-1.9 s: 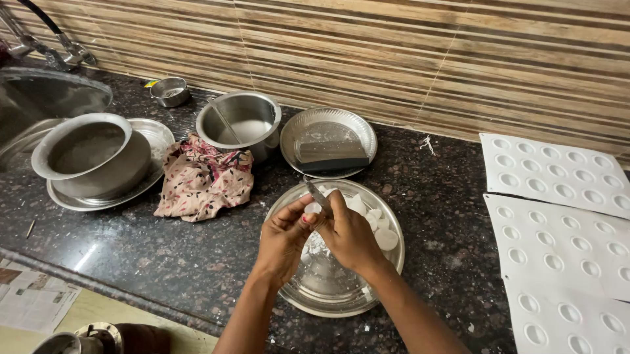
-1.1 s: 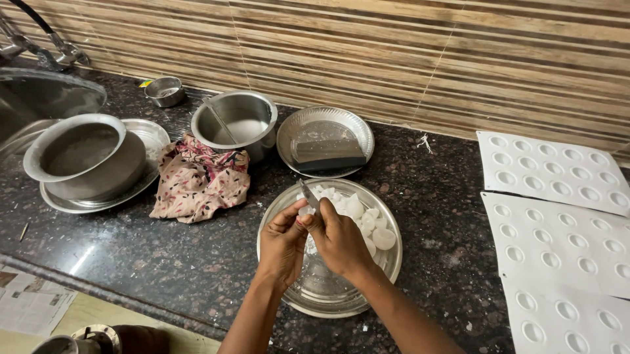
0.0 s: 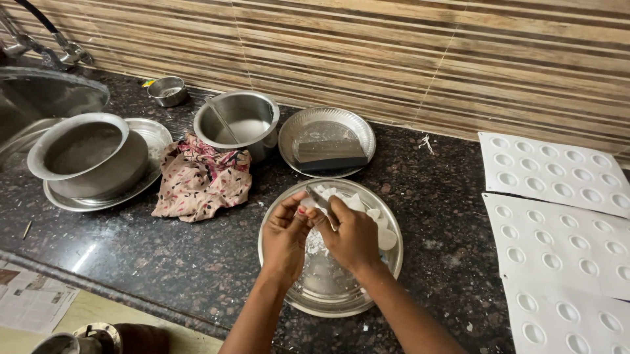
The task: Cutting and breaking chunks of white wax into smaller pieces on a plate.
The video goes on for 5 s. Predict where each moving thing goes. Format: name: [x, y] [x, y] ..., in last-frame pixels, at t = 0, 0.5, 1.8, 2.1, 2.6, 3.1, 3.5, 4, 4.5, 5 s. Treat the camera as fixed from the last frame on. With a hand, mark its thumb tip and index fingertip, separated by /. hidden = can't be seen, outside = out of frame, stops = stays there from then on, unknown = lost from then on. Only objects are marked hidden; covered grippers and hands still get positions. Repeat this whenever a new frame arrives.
left hand: [305, 209]/[305, 195] [308, 210]/[306, 192] [309, 211]/[312, 197] [308, 211]/[311, 198] [307, 210]/[307, 197] [309, 210]/[312, 196] [310, 210]/[312, 198] [309, 209]/[309, 197] [299, 204]/[306, 193] [303, 205]/[309, 208]
right hand: [312, 213]/[328, 223] [325, 200]/[332, 210] [306, 213]/[321, 221] [308, 211]/[316, 229] [306, 210]/[306, 214] [304, 212]/[322, 219] [307, 210]/[314, 227] [305, 212]/[315, 222] [303, 221]/[324, 205] [308, 223]/[325, 201]

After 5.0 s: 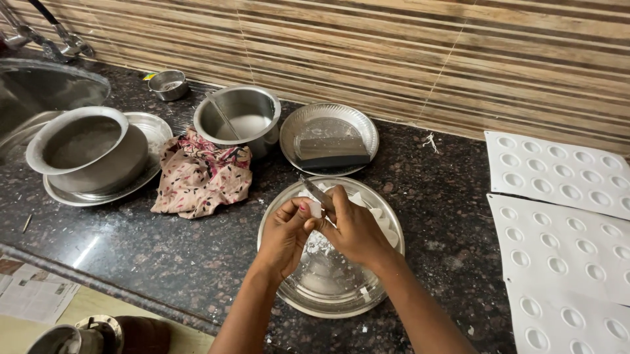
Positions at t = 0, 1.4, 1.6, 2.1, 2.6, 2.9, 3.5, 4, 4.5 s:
small knife with blue handle: [322, 198] [318, 201] [318, 201] [320, 206] [321, 209] [321, 209] [317, 204] [314, 208] [318, 209]
small white wax chunk: [314, 208] [312, 208] [311, 208] [312, 208] [311, 209] [311, 209] [312, 205] [308, 209] [297, 202]
left hand: [305, 203]/[310, 206] [304, 203]/[303, 209] [303, 202]/[301, 207] [301, 201]/[301, 207] [300, 200]/[300, 207] [299, 200]/[299, 210] [307, 206]/[305, 206] [303, 205]/[299, 207] [288, 199]/[294, 199]
right hand: [309, 222]/[327, 199] [306, 219]/[326, 208] [307, 218]/[325, 207] [308, 217]/[328, 216] [305, 220]/[327, 217] [303, 219]/[329, 219] [305, 215]/[323, 213] [302, 218]/[325, 224] [304, 222]/[332, 226]

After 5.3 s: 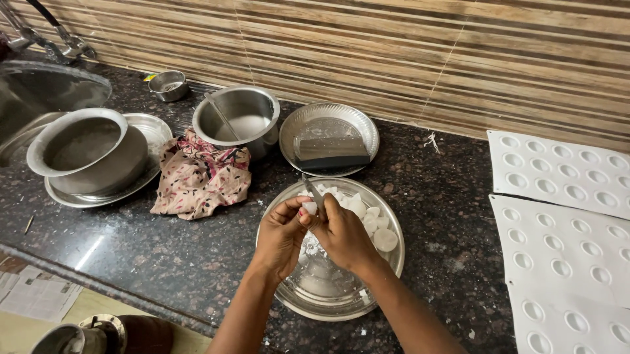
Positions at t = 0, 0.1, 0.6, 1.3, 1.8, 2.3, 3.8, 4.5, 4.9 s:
small knife with blue handle: [319, 200] [319, 199] [320, 201] [319, 199] [320, 198] [316, 200] [316, 207] [332, 218] [351, 256]
small white wax chunk: [310, 206] [310, 207] [311, 205] [314, 211] [313, 212] [310, 213] [298, 211] [320, 220] [318, 229]
left hand: [307, 211]/[308, 200] [309, 210]/[309, 199] [307, 207]/[310, 198] [308, 210]/[313, 204] [307, 210]/[312, 206] [305, 209]/[310, 207] [291, 213]/[293, 210] [317, 224]/[314, 212] [316, 235]/[315, 220]
right hand: [303, 217]/[324, 221] [303, 216]/[320, 222] [305, 216]/[320, 220] [302, 227]/[317, 213] [302, 228]/[325, 216] [300, 219]/[320, 207] [294, 226]/[324, 218] [333, 228]/[334, 231] [339, 227]/[338, 227]

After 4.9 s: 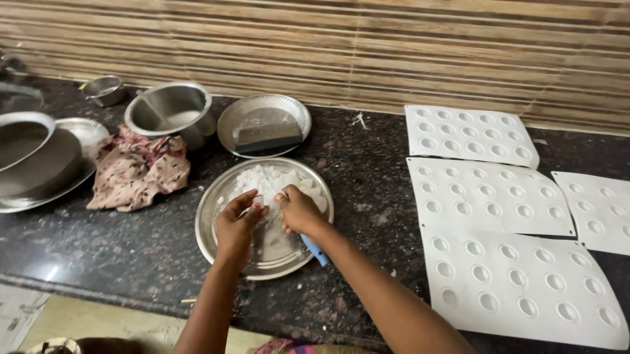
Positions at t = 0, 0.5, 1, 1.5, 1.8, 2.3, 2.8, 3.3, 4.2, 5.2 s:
small knife with blue handle: [291, 221] [275, 208] [258, 185] [262, 186] [260, 186] [255, 185] [258, 186] [261, 185] [251, 185] [258, 184]
small white wax chunk: [259, 201] [255, 196] [254, 189] [253, 190] [253, 190] [251, 190] [252, 190] [253, 189] [248, 186] [255, 190]
left hand: [258, 206]/[256, 193] [255, 199]/[254, 188] [251, 192]/[254, 183] [249, 191]/[252, 183] [247, 194]/[252, 184] [244, 197]/[250, 183] [248, 196]/[255, 187] [249, 192]/[256, 188] [246, 188]/[250, 186] [249, 197]/[255, 186]
right hand: [277, 195]/[278, 198] [265, 200]/[269, 194] [260, 190]/[263, 183] [261, 189]/[263, 189] [261, 188]/[261, 191] [241, 198]/[264, 187] [246, 198]/[268, 187] [257, 200]/[271, 190] [241, 190]/[261, 198] [245, 198]/[269, 189]

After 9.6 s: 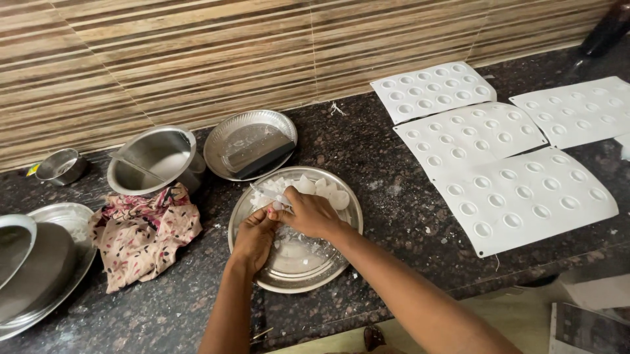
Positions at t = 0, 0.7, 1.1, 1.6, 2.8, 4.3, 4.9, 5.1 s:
right hand: [272, 216]/[290, 197] [271, 215]/[290, 203] [269, 212]/[291, 209] [267, 211]/[288, 212] [266, 214]/[287, 199] [266, 209]/[286, 205] [267, 207]/[286, 208] [272, 209]/[292, 213]

